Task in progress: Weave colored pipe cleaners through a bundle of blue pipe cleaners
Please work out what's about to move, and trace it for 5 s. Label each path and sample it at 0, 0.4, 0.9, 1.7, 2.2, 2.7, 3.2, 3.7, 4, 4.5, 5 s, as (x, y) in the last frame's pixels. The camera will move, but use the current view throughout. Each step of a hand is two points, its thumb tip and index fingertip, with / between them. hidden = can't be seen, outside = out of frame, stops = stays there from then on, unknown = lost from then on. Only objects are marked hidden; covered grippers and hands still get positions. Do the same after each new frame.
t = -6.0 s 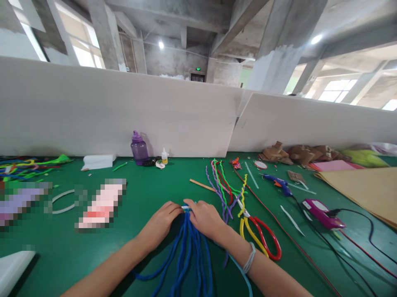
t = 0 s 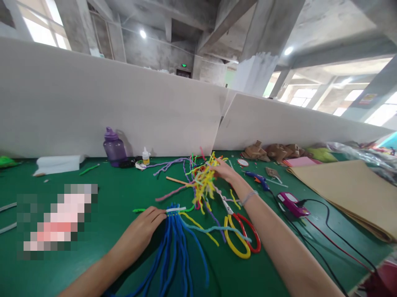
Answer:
bunch of multicolored pipe cleaners: (203, 177) (194, 173) (184, 170) stops
left hand: (156, 223)/(169, 220) (156, 223)/(169, 221) (156, 223)/(169, 220) (160, 222)/(171, 220) (160, 222)/(170, 220) (111, 193)/(116, 186) (150, 210)/(152, 210) (165, 218)/(166, 220) (165, 215)/(169, 217) (162, 216)/(169, 217) (161, 218)/(169, 218)
right hand: (209, 169)/(212, 160) (213, 170)/(207, 169) (201, 177)/(193, 177) (186, 214)/(180, 212) stops

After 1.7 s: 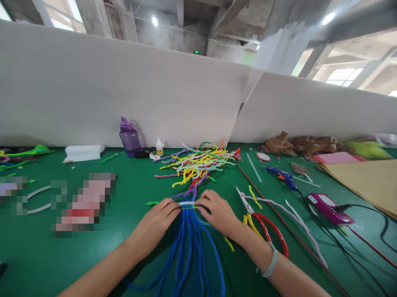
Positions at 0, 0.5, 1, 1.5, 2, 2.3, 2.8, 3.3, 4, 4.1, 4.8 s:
left hand: (173, 214)/(184, 213) (173, 215)/(184, 213) (125, 182)/(129, 175) (163, 202)/(165, 202) (178, 210)/(179, 212) (179, 208)/(182, 210) (175, 209)/(183, 210) (174, 210)/(182, 211) (175, 211)/(182, 212) (175, 211)/(181, 212) (176, 213)/(187, 209)

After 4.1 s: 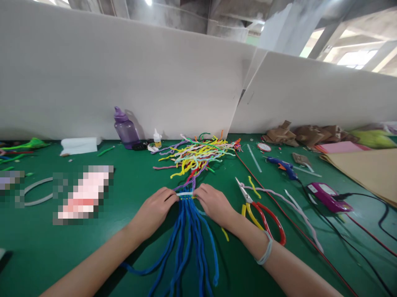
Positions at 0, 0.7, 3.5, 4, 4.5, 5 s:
left hand: (173, 202)/(179, 203) (174, 204)/(184, 199) (167, 207)/(183, 204) (167, 207)/(182, 204) (167, 206)/(182, 203) (171, 206)/(180, 205)

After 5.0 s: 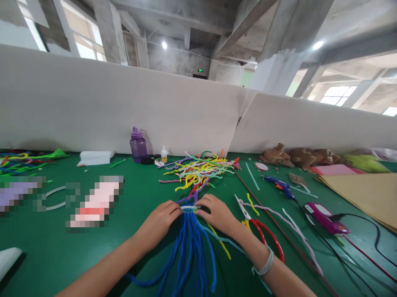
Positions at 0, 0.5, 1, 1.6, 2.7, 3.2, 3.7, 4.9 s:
left hand: (177, 216)/(185, 215) (177, 217)/(184, 217) (175, 216)/(183, 215) (174, 215)/(182, 216) (176, 216)/(187, 214) (185, 236)/(195, 223) (187, 241)/(197, 229) (187, 241)/(195, 228)
right hand: (197, 213)/(195, 209) (199, 211)/(196, 211) (200, 211)/(197, 213) (206, 210)/(201, 214) (204, 214)/(197, 221) (205, 217)/(195, 222) (205, 216)/(194, 220) (204, 216)/(195, 218)

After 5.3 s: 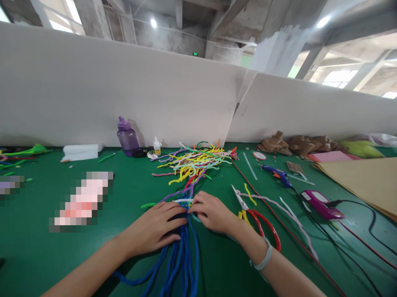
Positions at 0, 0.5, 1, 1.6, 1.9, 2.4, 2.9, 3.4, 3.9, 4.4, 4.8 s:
left hand: (180, 238)/(190, 223) (180, 238)/(189, 223) (176, 234)/(187, 224) (177, 233)/(187, 224) (176, 227)/(183, 220) (176, 224)/(179, 218) (174, 221)/(180, 216) (173, 221)/(184, 217) (173, 221)/(186, 215) stops
right hand: (198, 212)/(188, 214) (196, 211)/(187, 210) (196, 214)/(189, 215) (193, 215)/(183, 212) (193, 214)/(182, 210) (190, 214)/(179, 210) (196, 209)/(184, 206) (195, 213)/(190, 215) (193, 213)/(186, 211) (195, 211)/(185, 210) (196, 211)/(187, 212)

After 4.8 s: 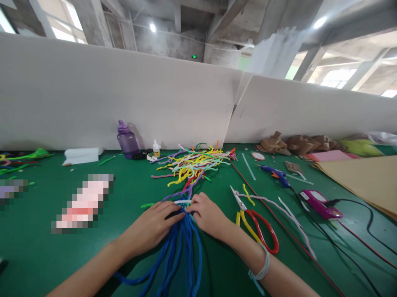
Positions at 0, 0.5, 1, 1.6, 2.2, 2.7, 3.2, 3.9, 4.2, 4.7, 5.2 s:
long pale pink pipe cleaner: (285, 212) (285, 212) (285, 212) (285, 212) (285, 212) (277, 203) (280, 190) (240, 198) (234, 198) stops
short yellow pipe cleaner piece: (248, 195) (248, 195) (248, 195) (248, 195) (248, 195) (248, 195) (248, 183) (267, 190) stops
left hand: (171, 222)/(186, 216) (173, 221)/(182, 217) (174, 221)/(181, 216) (175, 223)/(179, 215) (166, 213)/(176, 209) (163, 208)/(171, 204) (163, 208)/(171, 205) (165, 209)/(172, 208) stops
right hand: (194, 212)/(185, 213) (191, 205)/(190, 206) (190, 204)/(191, 206) (192, 204)/(191, 207) (234, 175)/(231, 176) (263, 195)/(256, 192) (266, 183)/(264, 185) (227, 184)/(226, 186) (208, 173)/(205, 170) (205, 163)/(199, 162) (199, 165)/(195, 164)

